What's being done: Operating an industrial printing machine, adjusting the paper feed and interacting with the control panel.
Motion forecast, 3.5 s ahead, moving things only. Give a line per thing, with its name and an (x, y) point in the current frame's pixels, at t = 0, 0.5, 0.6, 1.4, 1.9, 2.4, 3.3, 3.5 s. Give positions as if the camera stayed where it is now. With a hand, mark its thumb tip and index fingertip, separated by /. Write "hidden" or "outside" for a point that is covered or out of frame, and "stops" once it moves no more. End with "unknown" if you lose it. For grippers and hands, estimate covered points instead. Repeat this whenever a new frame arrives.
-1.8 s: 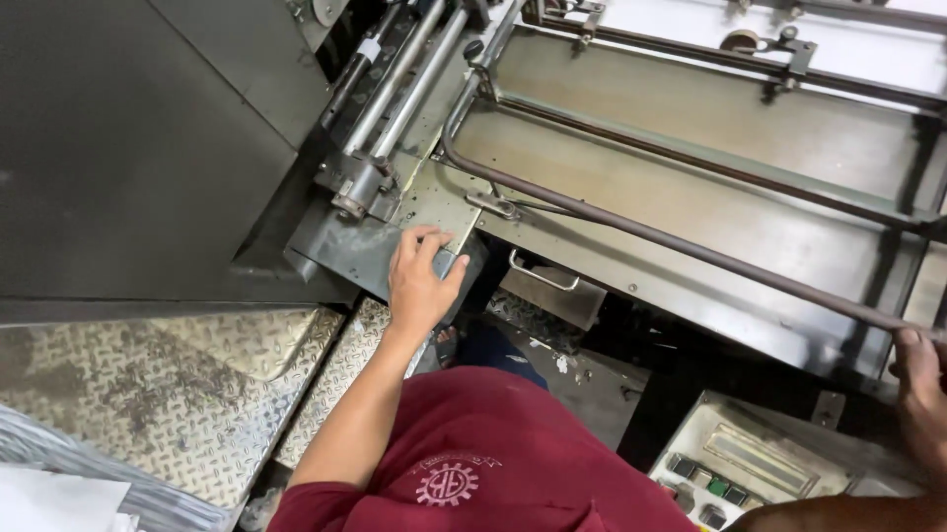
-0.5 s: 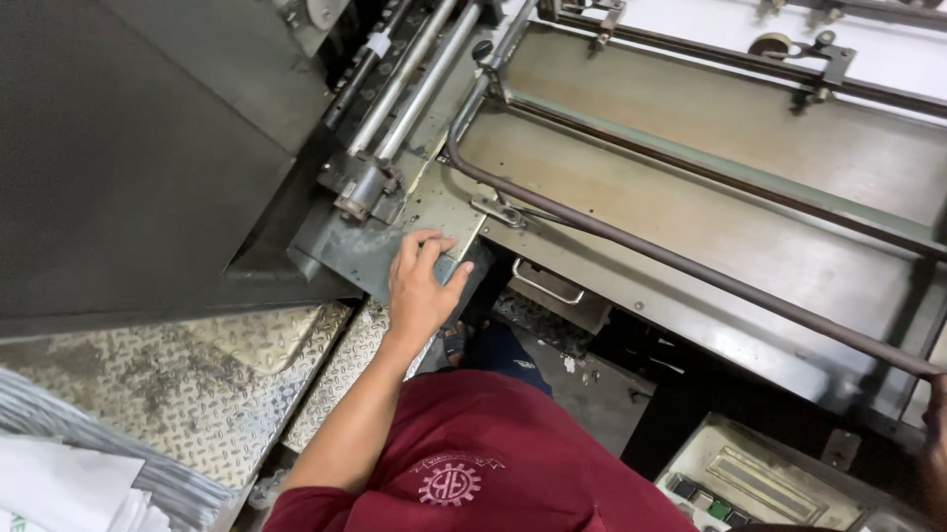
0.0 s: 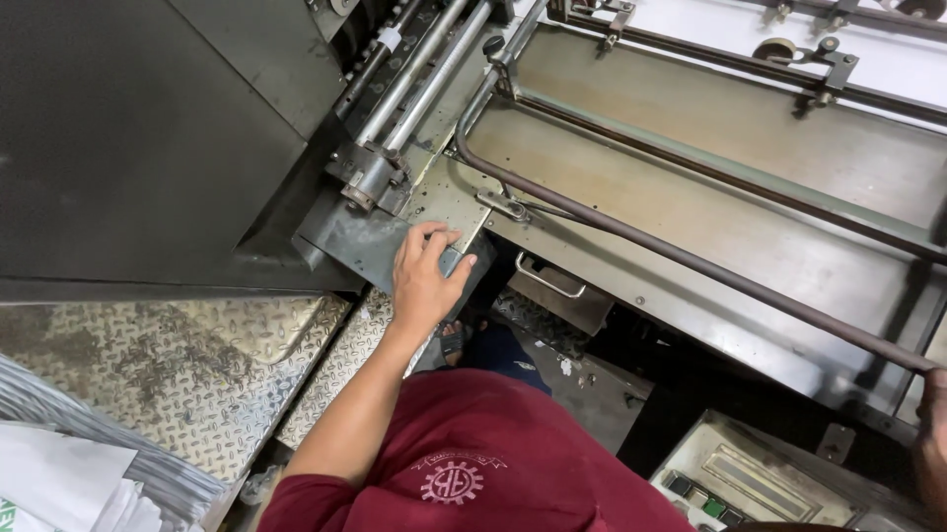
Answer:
left hand: (470, 261)/(455, 237) (471, 254)/(456, 230) (472, 253)/(456, 230) (486, 260)/(469, 235) (495, 267)/(482, 243) stops

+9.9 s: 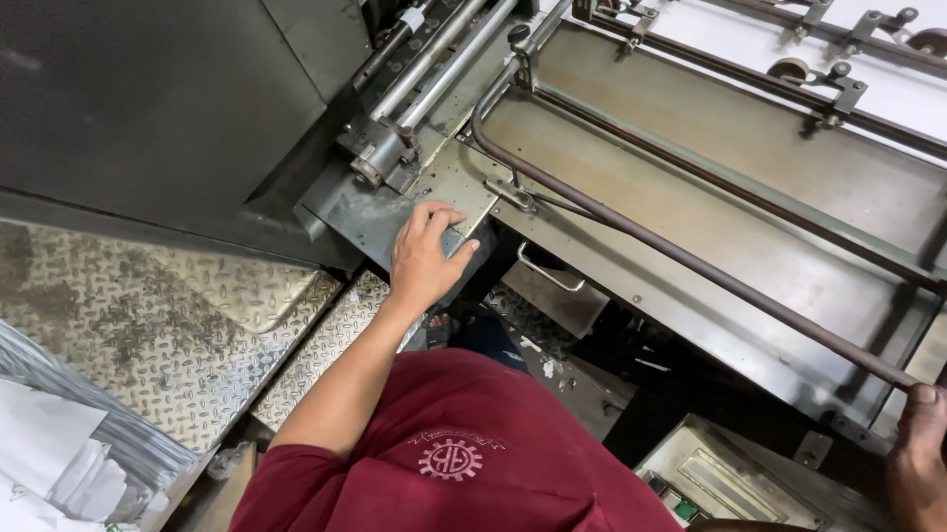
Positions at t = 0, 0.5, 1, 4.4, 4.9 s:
left hand: (473, 245)/(460, 219) (474, 244)/(460, 218) (475, 243)/(462, 216) (501, 272)/(492, 244) (489, 253)/(472, 225)
right hand: (928, 388)/(904, 422) (927, 379)/(905, 403) (924, 372)/(910, 385) unknown

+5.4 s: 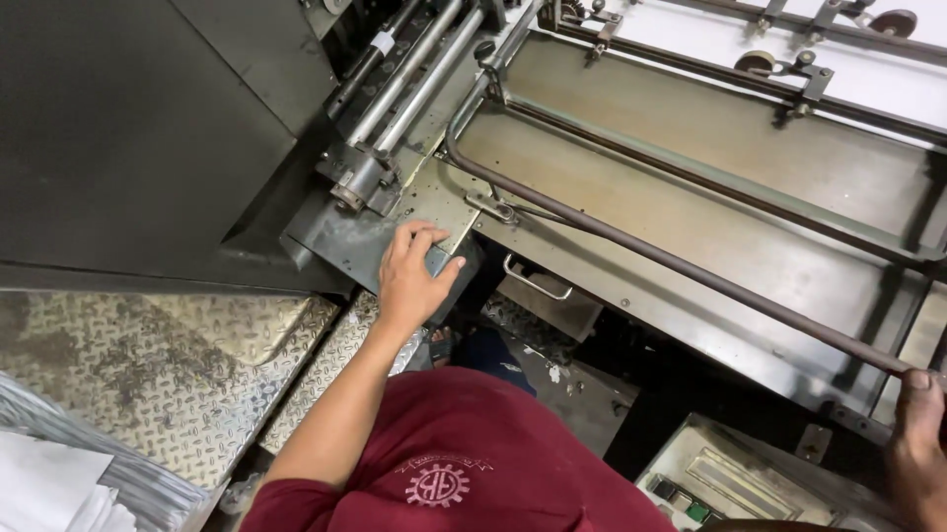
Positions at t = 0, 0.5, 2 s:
right hand: (921, 378)/(887, 397) (910, 378)/(886, 392) (900, 370)/(879, 392)

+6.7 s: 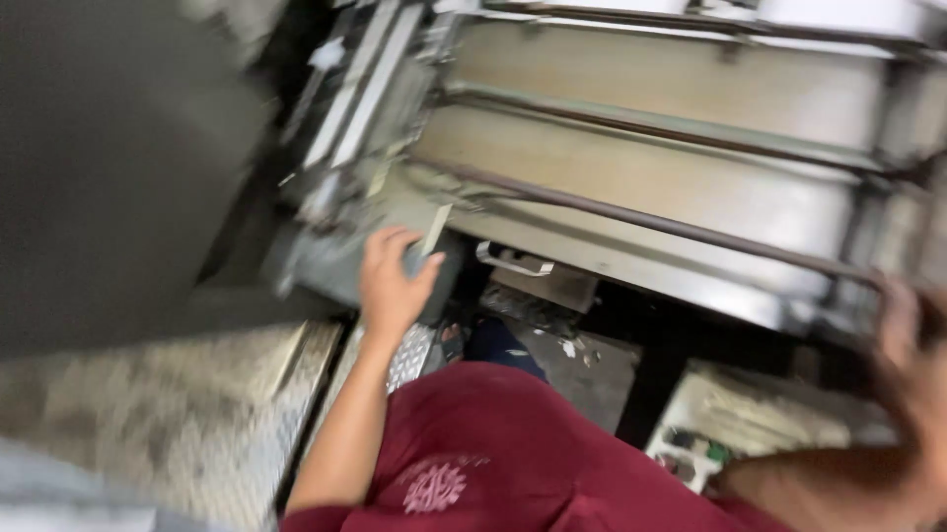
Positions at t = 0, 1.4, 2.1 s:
left hand: (438, 259)/(417, 238) (459, 271)/(443, 247) (448, 275)/(432, 252)

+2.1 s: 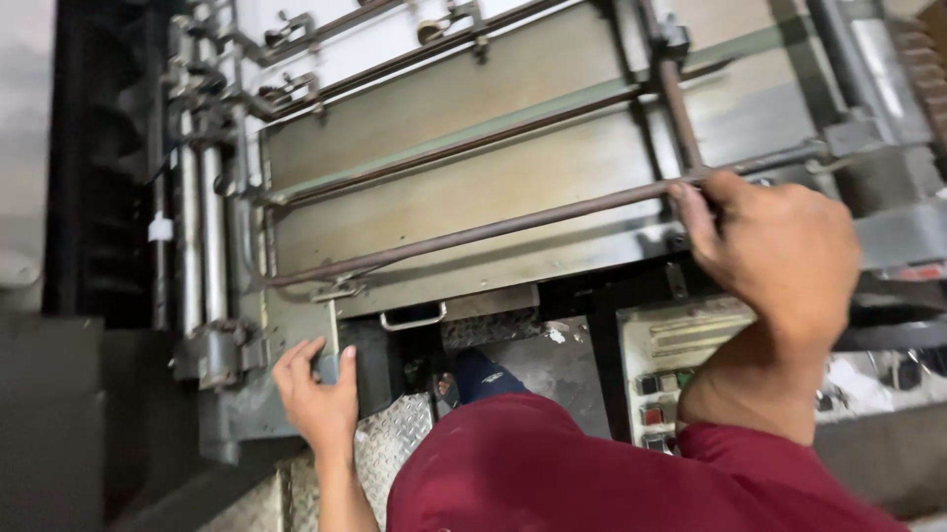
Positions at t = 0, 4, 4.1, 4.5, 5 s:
left hand: (349, 352)/(319, 342) (349, 358)/(318, 351) (350, 354)/(320, 348) (365, 331)/(337, 321) (362, 323)/(334, 311)

